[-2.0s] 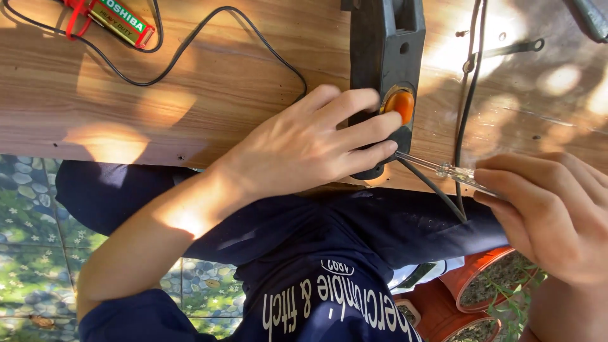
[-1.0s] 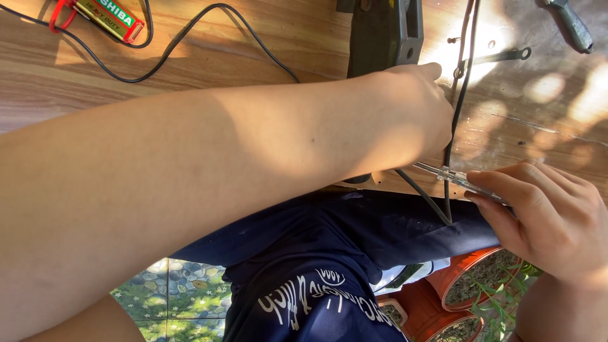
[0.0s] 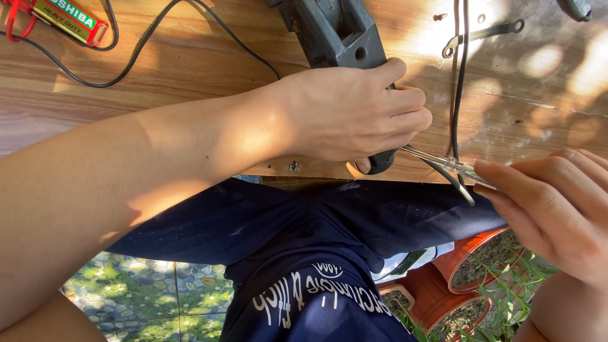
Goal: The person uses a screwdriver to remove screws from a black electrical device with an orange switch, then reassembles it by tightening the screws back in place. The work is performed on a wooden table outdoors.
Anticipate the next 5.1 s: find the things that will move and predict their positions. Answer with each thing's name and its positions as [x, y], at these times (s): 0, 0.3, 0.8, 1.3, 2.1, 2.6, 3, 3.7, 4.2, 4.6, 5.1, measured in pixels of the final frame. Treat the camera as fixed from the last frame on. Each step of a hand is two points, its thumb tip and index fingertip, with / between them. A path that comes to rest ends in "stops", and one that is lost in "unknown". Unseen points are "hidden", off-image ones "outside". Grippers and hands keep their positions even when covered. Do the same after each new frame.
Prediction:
black electrical device with orange switch: [351, 57] [352, 63] [336, 78] [333, 82] [341, 78] [341, 72] [342, 72] [343, 76] [342, 77] [343, 73] [343, 60]
clear-handled tester screwdriver: [461, 168] [456, 182] [437, 189] [430, 189] [424, 184] [426, 179] [425, 177] [434, 178] [428, 179] [419, 182] [423, 162]
left hand: [380, 148]/[389, 114] [373, 123]/[389, 116] [365, 154]/[410, 120] [364, 152]/[410, 123] [373, 127]/[402, 119] [374, 124]/[404, 119] [372, 123]/[402, 117] [375, 127]/[404, 122] [372, 124]/[403, 120] [380, 121]/[415, 122] [364, 137]/[401, 116]
right hand: [479, 188]/[488, 162] [480, 198]/[482, 178] [465, 223]/[452, 192] [470, 233]/[446, 198] [450, 201]/[459, 196] [468, 190]/[458, 185] [461, 198]/[461, 199] [466, 186]/[468, 194] [432, 186]/[475, 198] [463, 210]/[447, 189] [446, 173]/[453, 179]

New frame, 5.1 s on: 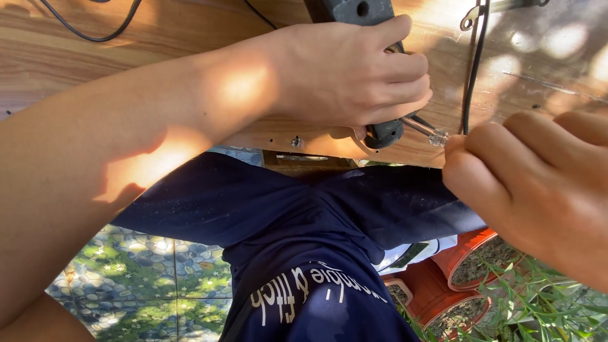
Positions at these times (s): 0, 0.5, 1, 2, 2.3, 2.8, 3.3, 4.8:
black electrical device with orange switch: [356, 13] [362, 11] [358, 10] [359, 15] [361, 21] [355, 18] [350, 26] [346, 34]
clear-handled tester screwdriver: [440, 139] [442, 146] [463, 138] [431, 144] [449, 141] [445, 171] [452, 166] [437, 149]
left hand: [374, 109]/[419, 84] [372, 130]/[420, 84] [379, 103]/[423, 84] [391, 94]/[428, 83] [393, 94]/[434, 86] [382, 82]/[426, 80] [380, 85]/[425, 78] [380, 93]/[414, 81]
right hand: [466, 152]/[474, 160] [459, 180]/[462, 152] [455, 130]/[502, 155] [474, 148]/[464, 142] [426, 161]/[489, 178] [424, 182]/[454, 154] [466, 193]/[473, 166] [446, 179]/[468, 179]

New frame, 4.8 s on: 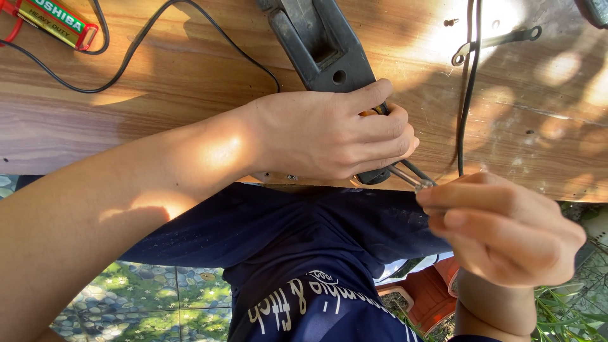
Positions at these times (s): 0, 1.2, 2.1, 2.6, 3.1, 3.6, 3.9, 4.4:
black electrical device with orange switch: [336, 77] [341, 73] [343, 73] [346, 77] [348, 83] [340, 83] [342, 82] [351, 80]
clear-handled tester screwdriver: [425, 188] [456, 211] [435, 206] [419, 208] [427, 191] [415, 189] [452, 189] [451, 196]
left hand: [370, 133]/[402, 122] [373, 131]/[408, 122] [371, 135]/[410, 130] [368, 139]/[390, 133] [374, 138]/[384, 133] [380, 140]/[389, 133] [378, 142]/[392, 134] [377, 138]/[386, 129]
right hand: [433, 217]/[453, 221] [437, 228]/[486, 209] [479, 200]/[472, 208] [460, 210]/[461, 210] [484, 192]/[478, 197] [476, 202]/[465, 188] [431, 187]/[471, 198] [428, 197]/[462, 178]

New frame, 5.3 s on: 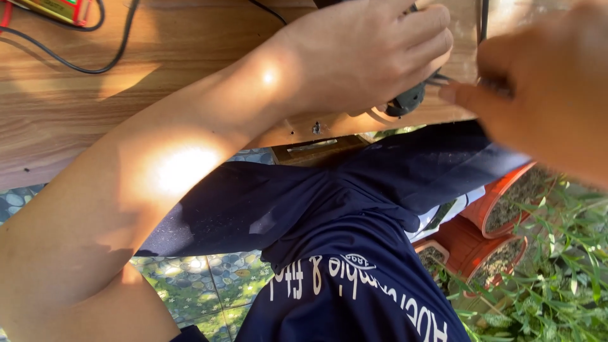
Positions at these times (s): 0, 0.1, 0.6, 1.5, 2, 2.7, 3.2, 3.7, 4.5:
black electrical device with orange switch: [404, 99] outside [355, 2] outside outside outside [331, 8] stops
clear-handled tester screwdriver: [485, 87] [489, 93] [461, 106] [493, 92] [464, 88] [494, 122] [505, 129] [503, 112] [493, 113]
left hand: [401, 53]/[418, 36] [402, 49]/[418, 34] [402, 59]/[416, 42] [404, 58]/[407, 52] [399, 54]/[429, 34] stops
right hand: [456, 92]/[503, 104] [458, 89]/[490, 75] [479, 115]/[464, 105] [449, 41]/[499, 87] [477, 66]/[519, 101] [494, 140]/[501, 110] [569, 181]/[564, 133] [546, 143]/[534, 110] [515, 101]/[507, 135]

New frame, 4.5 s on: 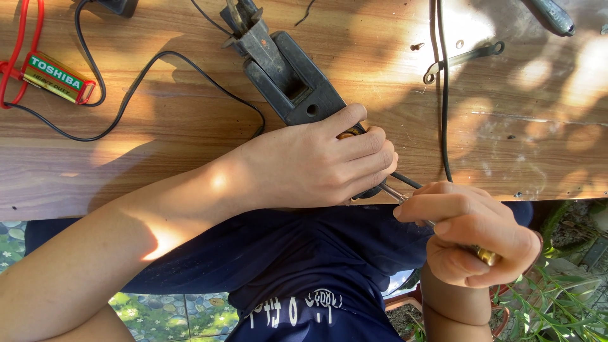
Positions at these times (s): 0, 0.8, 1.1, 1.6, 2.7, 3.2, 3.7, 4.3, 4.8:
black electrical device with orange switch: [310, 109] [312, 106] [306, 94] [301, 108] [301, 120] [285, 130] [287, 128] [298, 111] [301, 111]
clear-handled tester screwdriver: [432, 223] [420, 225] [416, 227] [434, 221] [400, 214] [406, 236] [420, 227] [387, 203] [387, 199]
left hand: [364, 153]/[385, 144] [368, 164]/[396, 153] [371, 163]/[371, 160] [442, 276]/[431, 184] [388, 231]/[390, 209] [379, 239]/[379, 219] [383, 231]/[392, 214] [405, 227]/[389, 199] [402, 219]/[395, 194]
right hand: [448, 221]/[443, 244] [404, 233]/[429, 224] [422, 236]/[448, 223] [462, 230]/[461, 210] [446, 265]/[415, 250] [398, 261]/[421, 226] [428, 258]/[427, 228] [414, 243]/[414, 224] [421, 243]/[415, 226]

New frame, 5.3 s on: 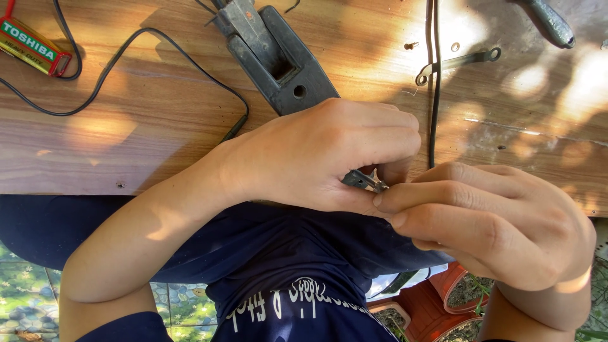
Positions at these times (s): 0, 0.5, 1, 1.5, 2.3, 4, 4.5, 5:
black electrical device with orange switch: [300, 91] [304, 89] [303, 95] [294, 99] [295, 81] [419, 125] stops
clear-handled tester screwdriver: [382, 188] [383, 188] [405, 219] [413, 225] [432, 224] [429, 199] [416, 203] [435, 212]
left hand: [395, 208]/[386, 179] [396, 207]/[391, 178] [377, 214]/[372, 188] [393, 242]/[391, 199] [394, 225]/[392, 190] [422, 214]/[433, 205] [413, 213]/[423, 202] [423, 224]/[439, 215]
right hand: [408, 228]/[414, 214] [418, 245]/[406, 213] [386, 267]/[390, 219] [392, 246]/[422, 223] [401, 234]/[433, 207] unknown

